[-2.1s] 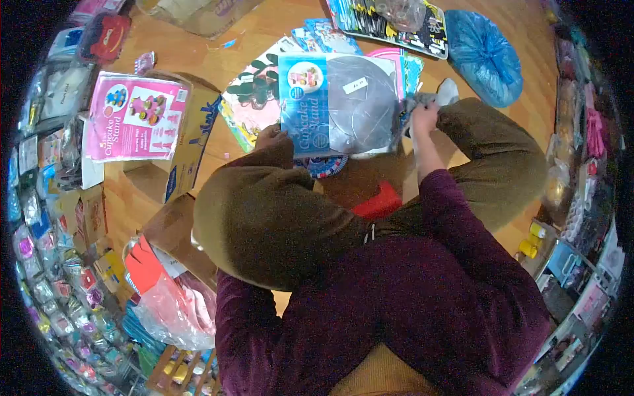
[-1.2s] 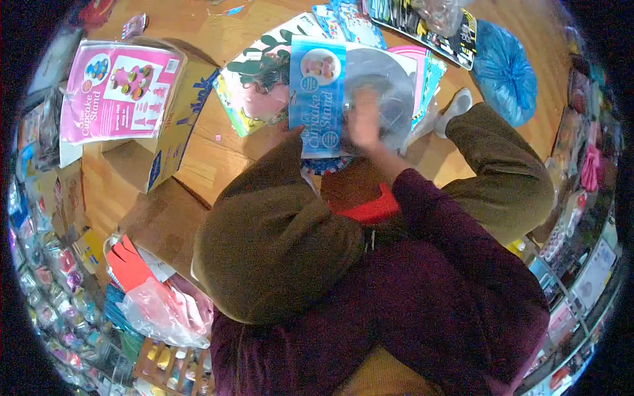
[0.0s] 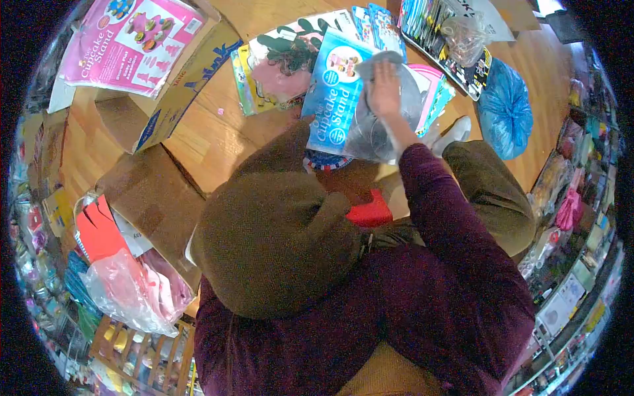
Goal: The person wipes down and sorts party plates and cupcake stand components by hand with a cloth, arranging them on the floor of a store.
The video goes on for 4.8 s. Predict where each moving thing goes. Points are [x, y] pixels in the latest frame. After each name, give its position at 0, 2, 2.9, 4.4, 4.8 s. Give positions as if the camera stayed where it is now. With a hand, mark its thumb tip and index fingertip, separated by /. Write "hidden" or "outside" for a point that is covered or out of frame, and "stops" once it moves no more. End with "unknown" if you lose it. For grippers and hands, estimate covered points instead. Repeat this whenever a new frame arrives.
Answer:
gray cleaning cloth: [380, 67] [441, 160] [329, 72] [471, 120] [439, 115]
blue cupcake stand package: [359, 99] [393, 76] [354, 87] hidden [85, 47]
left hand: [317, 113]/[321, 110] [286, 34]/[323, 28] [302, 108]/[302, 96] unknown
right hand: [370, 86]/[379, 66] [466, 138]/[459, 130] [318, 94]/[317, 72] [475, 132]/[478, 116] [446, 127]/[445, 109]

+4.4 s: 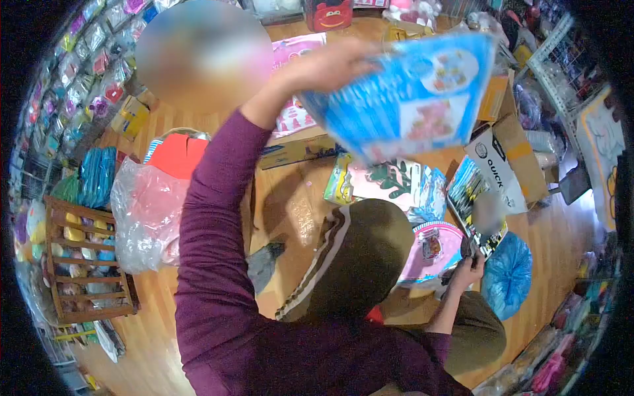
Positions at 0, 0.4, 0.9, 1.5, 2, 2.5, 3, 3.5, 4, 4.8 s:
gray cleaning cloth: [469, 250] [449, 243] [425, 233] [408, 221] [405, 220] [411, 221] [400, 224] [406, 226] [416, 229] [408, 232]
blue cupcake stand package: [404, 97] [316, 74] [291, 90] stops
open cardboard box with blue lettering: [295, 144] [295, 144] [295, 144] [298, 125] [300, 130] [304, 114] [305, 121] [343, 119] [336, 135] [367, 120]
left hand: [374, 71]/[388, 58] [290, 43]/[296, 38] [285, 63]/[289, 49] [304, 140]/[308, 135] [304, 140]/[307, 128] [279, 127]/[261, 124] [293, 140]/[295, 139] [326, 141]/[329, 140] [322, 169]/[324, 162] [344, 144]/[348, 143]
right hand: [469, 259]/[474, 248] [450, 252]/[453, 239] [429, 241]/[429, 229] [411, 223]/[410, 217] [408, 225]/[405, 217] [414, 226]/[414, 217] [406, 229]/[405, 221] [410, 232]/[411, 223] [419, 235]/[420, 227] [412, 238]/[413, 231]

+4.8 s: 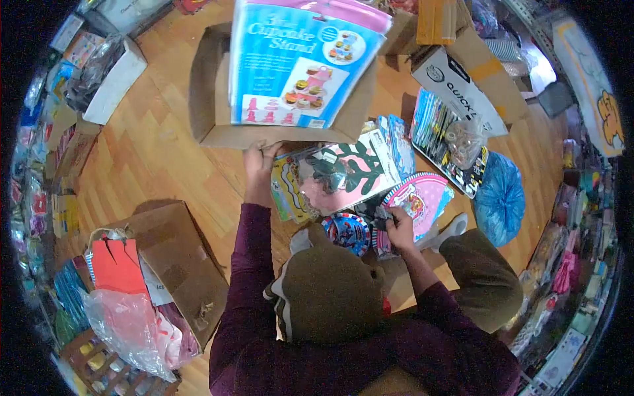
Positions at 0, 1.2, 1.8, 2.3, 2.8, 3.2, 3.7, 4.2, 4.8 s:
gray cleaning cloth: [383, 215] hidden [389, 140] [344, 72] [357, 92] [355, 92] [362, 46] [473, 166] [543, 288]
blue cupcake stand package: [299, 67] [299, 67] [299, 67] [295, 79] [298, 78] [304, 72] [301, 42] [312, 69] [312, 69]
pink cupcake stand packages: [332, 12] [332, 12] [332, 12] [289, 27] [283, 30] [280, 26] outside [349, 13] [455, 104]
open cardboard box with blue lettering: [279, 101] [283, 112] [301, 104] [286, 102] [284, 107] [291, 109] [291, 100] [308, 114] [314, 135]
left hand: [265, 142]/[270, 137] [270, 147]/[272, 141] [294, 137]/[303, 137] [247, 134]/[249, 129] [251, 134]/[252, 128] [255, 138]/[254, 131] [260, 138]/[258, 130] [261, 138]/[259, 129] [244, 333]/[242, 283]
right hand: [391, 221]/[388, 212] [354, 148]/[355, 147] [402, 124]/[400, 124] [343, 56]/[346, 57] [350, 79]/[351, 73] [356, 71]/[360, 62] [364, 34]/[382, 24] [483, 156]/[485, 154] [560, 292]/[562, 283]

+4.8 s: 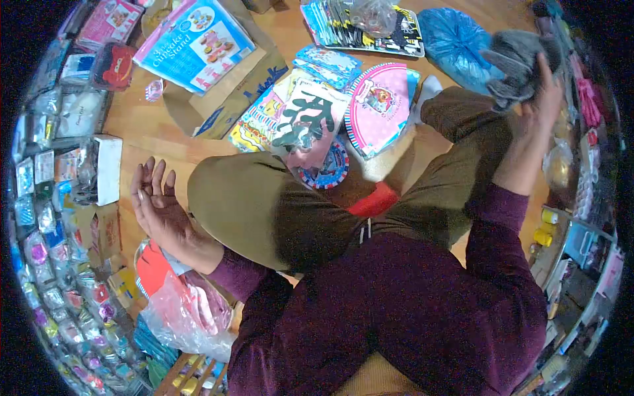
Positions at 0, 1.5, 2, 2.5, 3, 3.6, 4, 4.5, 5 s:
gray cleaning cloth: [519, 67] [411, 122] [395, 141] [390, 153] [377, 149] [361, 144] [368, 156] [372, 157] [389, 152]
red plastic stool: [373, 202] [364, 203] [356, 231] [346, 249] stops
pack of round blue plates with striped rim: [323, 166] [323, 166] [323, 166] [323, 166] [323, 166] [326, 166] [325, 169] [312, 169] [278, 185]
left hand: [139, 188]/[140, 166] [387, 186]/[379, 187] [391, 222]/[381, 212] [374, 202]/[370, 198] [346, 187]/[347, 194] [302, 173]/[291, 175] [312, 171]/[303, 172] [293, 168]/[289, 167] [267, 186]/[254, 188]
right hand: [539, 55]/[539, 50] [413, 116]/[408, 116] [395, 135]/[395, 136] [391, 163]/[389, 156] [392, 175]/[390, 167] [374, 157]/[374, 156] [370, 158]/[373, 160] [373, 160]/[373, 164] [386, 175]/[385, 176]

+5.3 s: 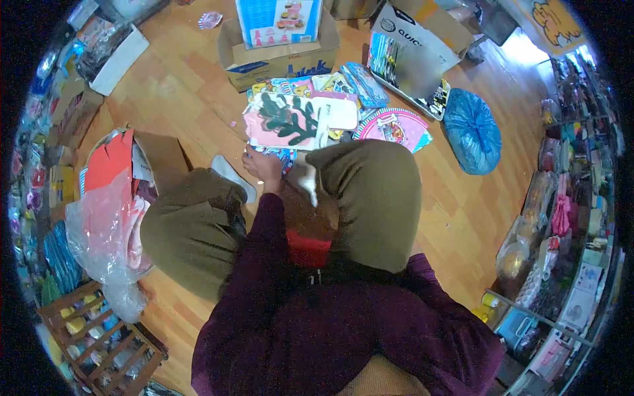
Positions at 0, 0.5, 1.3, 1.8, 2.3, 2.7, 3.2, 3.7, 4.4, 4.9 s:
gray cleaning cloth: [391, 178] [406, 180] [423, 137] [377, 132] [380, 132] [404, 124] [382, 143] [376, 148] [430, 152] [408, 169]
pink fan-shaped party hat pack: [392, 130] [392, 130] [440, 145] [396, 132] [396, 132] [396, 132] [396, 132] [396, 132] [393, 134] [394, 141]
left hand: [268, 154]/[248, 147] [333, 132]/[330, 125] [362, 159]/[362, 142] [362, 145]/[363, 137] [363, 154]/[366, 148] [357, 163]/[362, 157] [361, 160]/[363, 160] [361, 165]/[362, 160] [366, 150]/[369, 135] [376, 145]/[370, 131]
right hand: [381, 197]/[378, 198] [417, 171]/[413, 171] [408, 138]/[418, 126] [369, 145]/[373, 130] [372, 147]/[373, 132] [393, 136]/[400, 120] [376, 158]/[375, 141] [370, 157]/[375, 144] [430, 145]/[432, 148] [407, 160]/[411, 159]

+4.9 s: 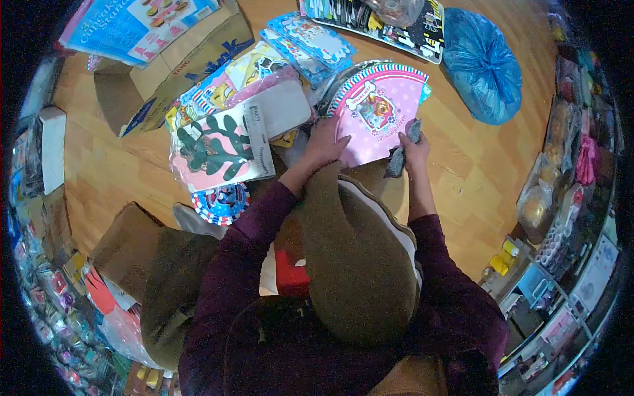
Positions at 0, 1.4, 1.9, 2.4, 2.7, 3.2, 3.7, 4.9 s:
gray cleaning cloth: [404, 147] [400, 122] [376, 130] [381, 125] [391, 129] [416, 90] [392, 103] [416, 129]
pink fan-shaped party hat pack: [376, 111] [342, 91] [226, 115] [226, 121] stops
blue fan-shaped party hat pack: [425, 93] [425, 93] [425, 93] [425, 93] [425, 93] [425, 93] [425, 93] [386, 114]
left hand: [349, 140]/[337, 115] [285, 128]/[286, 109] [217, 185]/[219, 158] [333, 147]/[328, 123] [338, 144]/[328, 118] [330, 132]/[335, 108] [328, 135]/[335, 107] [353, 131]/[346, 128]
right hand: [401, 134]/[407, 130] [413, 95]/[421, 86] [344, 146]/[349, 120] [351, 138]/[364, 112] [360, 135]/[371, 115] [386, 88]/[398, 69] [362, 118]/[369, 96] [413, 126]/[419, 126]

